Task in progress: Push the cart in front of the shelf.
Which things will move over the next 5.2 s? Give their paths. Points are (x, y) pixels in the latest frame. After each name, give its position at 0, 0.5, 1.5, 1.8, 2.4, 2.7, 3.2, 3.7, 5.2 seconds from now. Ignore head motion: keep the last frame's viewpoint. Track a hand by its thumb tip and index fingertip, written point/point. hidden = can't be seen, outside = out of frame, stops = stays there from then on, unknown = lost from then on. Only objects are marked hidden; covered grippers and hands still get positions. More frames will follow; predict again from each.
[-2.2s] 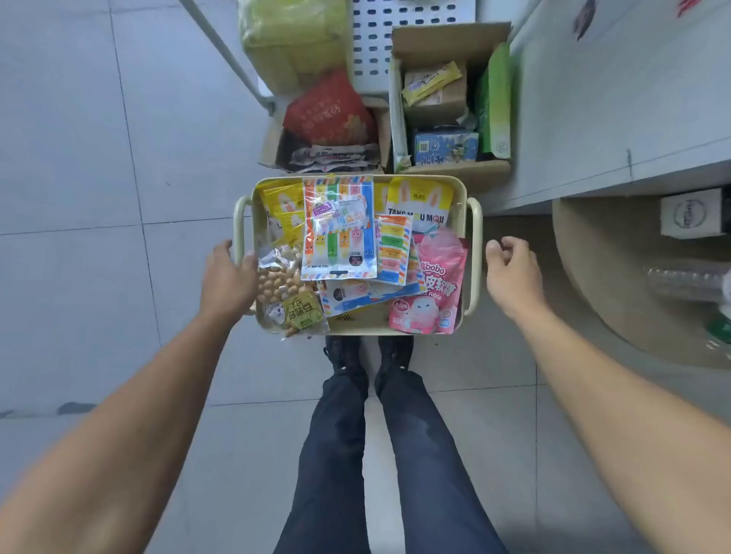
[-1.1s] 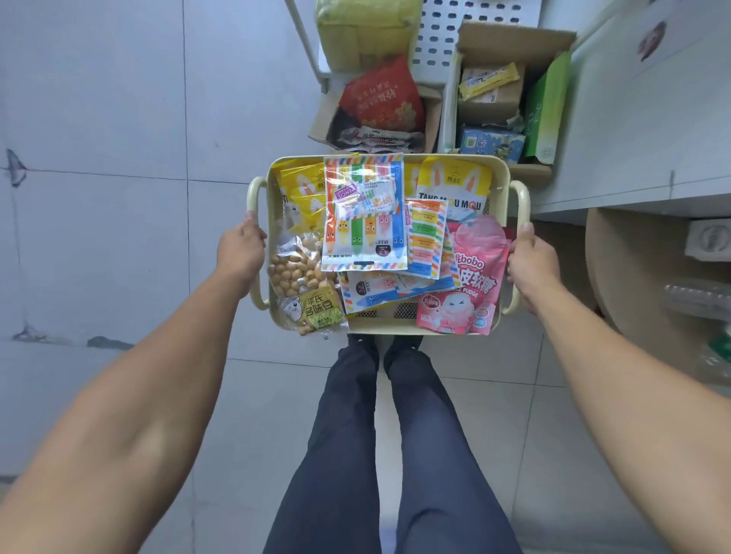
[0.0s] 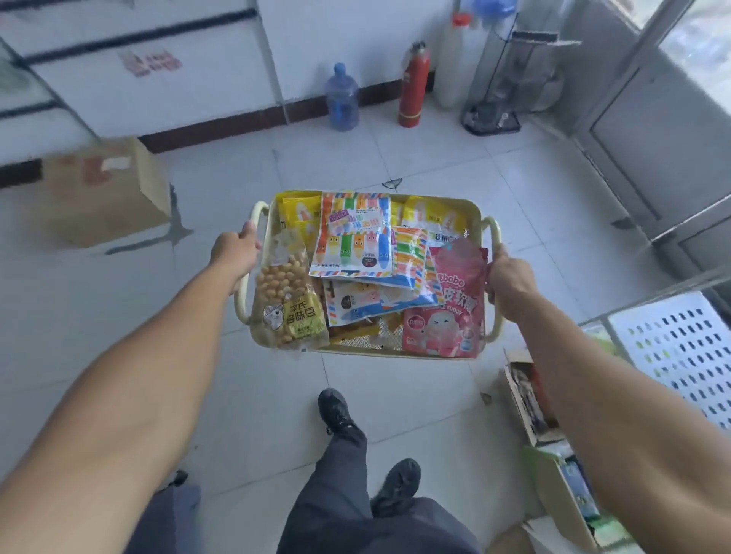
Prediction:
cream utility cart with handles: (370, 274) (185, 222) outside outside outside outside outside outside outside
colorful crayon-print snack bag: (352, 235) (157, 196) outside outside outside outside outside outside outside
colorful crayon-print snack bag: (401, 258) (203, 194) outside outside outside outside outside outside outside
colorful crayon-print snack bag: (380, 298) (194, 231) outside outside outside outside outside outside outside
left hand: (247, 219)/(258, 250) (43, 222)/(72, 249) outside outside outside outside outside outside outside
right hand: (499, 243)/(483, 275) (285, 150)/(287, 176) outside/(13, 64) outside outside outside outside (37, 71)/(38, 85) (46, 68)/(41, 81)

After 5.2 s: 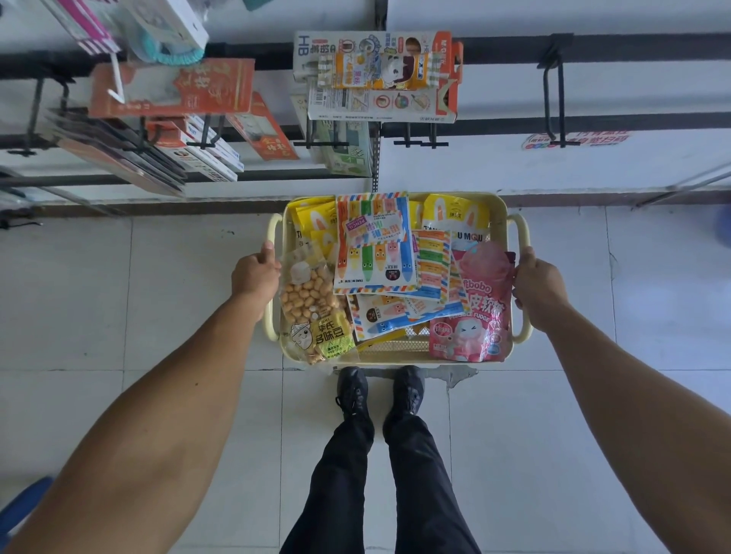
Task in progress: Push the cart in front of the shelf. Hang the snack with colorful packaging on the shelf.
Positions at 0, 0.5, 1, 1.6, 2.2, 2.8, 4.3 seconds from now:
cream utility cart with handles: (396, 279) (392, 280) (393, 280) (405, 264) stops
colorful crayon-print snack bag: (373, 243) (370, 245) (370, 246) (367, 250) (369, 245) (364, 255) outside
colorful crayon-print snack bag: (425, 267) (420, 268) (422, 270) (392, 295) stops
left hand: (265, 237)/(281, 268) (262, 243)/(278, 273) (263, 244)/(261, 269) (305, 250)/(288, 227) (352, 237)/(341, 239) (359, 255)/(343, 246) outside
right hand: (529, 247)/(512, 278) (524, 245)/(506, 274) (524, 252)/(513, 273) (470, 242)/(482, 219) (396, 239)/(407, 224) (396, 254)/(399, 239) outside

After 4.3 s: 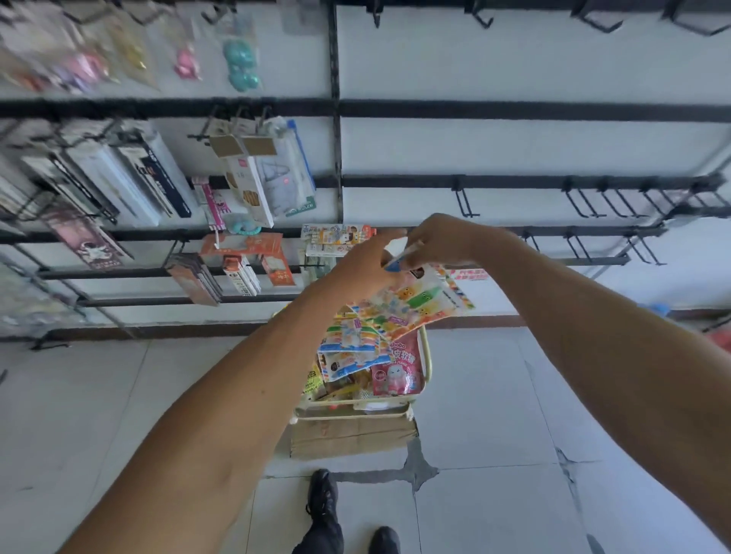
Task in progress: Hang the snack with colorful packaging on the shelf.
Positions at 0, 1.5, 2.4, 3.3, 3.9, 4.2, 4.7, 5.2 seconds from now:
colorful crayon-print snack bag: (413, 299) (447, 134) (550, 127) (536, 110) (527, 92) (545, 94) stops
left hand: (412, 282)/(405, 234) (455, 25)/(449, 54) (604, 20)/(591, 51) (587, 9)/(571, 33) (545, 38)/(525, 28) (517, 118)/(507, 105) (370, 252)/(363, 247) (326, 326)/(318, 324)
right hand: (402, 265)/(410, 262) (496, 17)/(482, 39) (630, 29)/(612, 46) (620, 22)/(614, 38) (613, 45)/(616, 40) (580, 113)/(580, 104) (425, 266)/(425, 249) (367, 320)/(370, 307)

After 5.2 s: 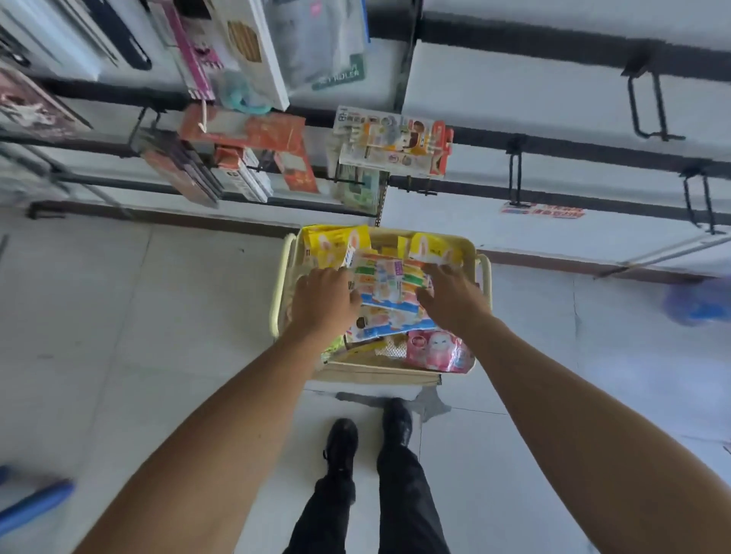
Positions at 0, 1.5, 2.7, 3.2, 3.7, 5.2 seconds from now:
colorful crayon-print snack bag: (385, 283) (414, 255) outside outside outside outside
left hand: (356, 285)/(344, 278) (388, 199)/(383, 196) unknown
right hand: (416, 286)/(422, 263) (435, 237)/(431, 242) unknown

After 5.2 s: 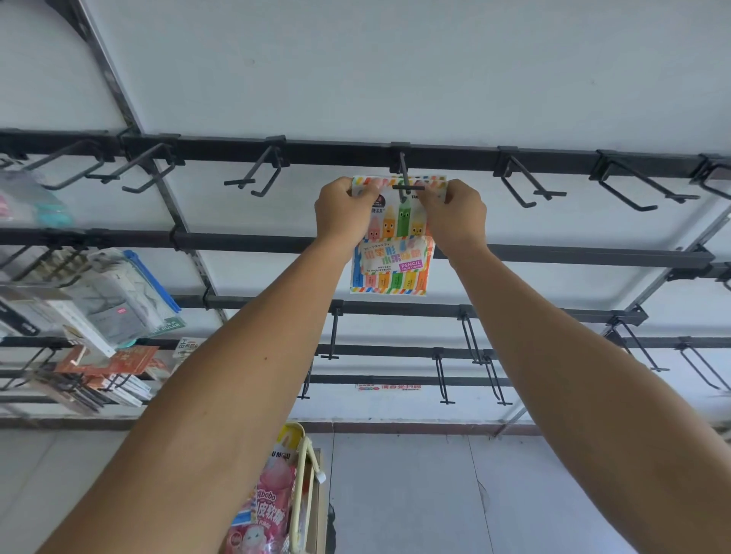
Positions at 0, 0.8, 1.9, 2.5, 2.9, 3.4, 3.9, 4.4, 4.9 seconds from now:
colorful crayon-print snack bag: (394, 238) (399, 220) stops
colorful crayon-print snack bag: (231, 498) (231, 498) (231, 498) (231, 498) (220, 504) (227, 499) (196, 466) (158, 424) (184, 409)
left hand: (374, 175)/(368, 194) (370, 247)/(353, 222) (148, 501)/(143, 481) (119, 534)/(121, 530) (183, 527)/(191, 551) (190, 512)/(194, 526) (154, 472)/(154, 478) (89, 442)/(97, 446) (118, 363)/(131, 374)
right hand: (426, 182)/(429, 201) (419, 246)/(432, 220) (227, 501)/(238, 453) (174, 513)/(184, 479) (205, 492)/(209, 468) (222, 485)/(230, 458) (186, 447)/(197, 446) (157, 370)/(149, 399) (156, 372)/(161, 378)

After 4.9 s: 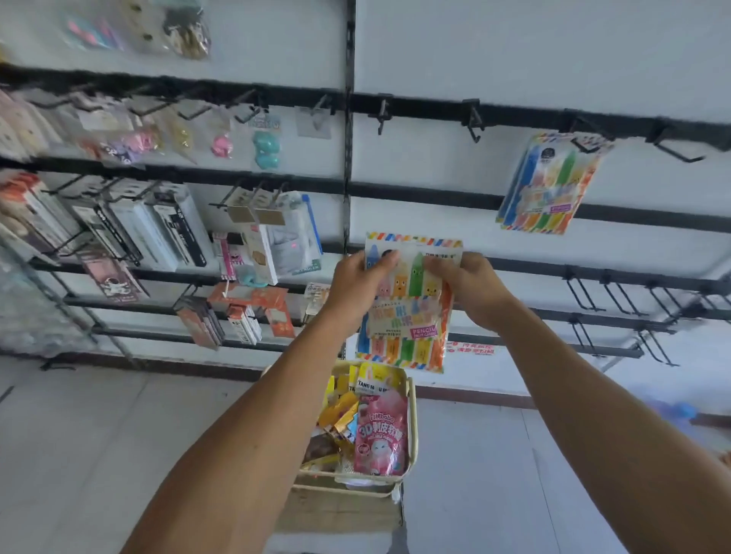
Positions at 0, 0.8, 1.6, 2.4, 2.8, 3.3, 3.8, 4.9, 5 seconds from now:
colorful crayon-print snack bag: (407, 303) (604, 261) (586, 211) (573, 194) (567, 186) (567, 183) (578, 184) hidden hidden
left hand: (396, 251)/(395, 263) (608, 189)/(601, 203) (579, 153)/(574, 164) (566, 138)/(560, 149) (555, 135)/(540, 151) (546, 150)/(527, 139) (509, 265)/(492, 247) (278, 420)/(266, 409) (279, 423)/(269, 413)
right hand: (427, 259)/(420, 267) (647, 209)/(625, 211) (623, 160)/(603, 169) (604, 146)/(591, 157) (601, 140)/(594, 156) (593, 167)/(613, 154) (539, 262)/(538, 244) (341, 409)/(338, 388) (332, 413)/(331, 396)

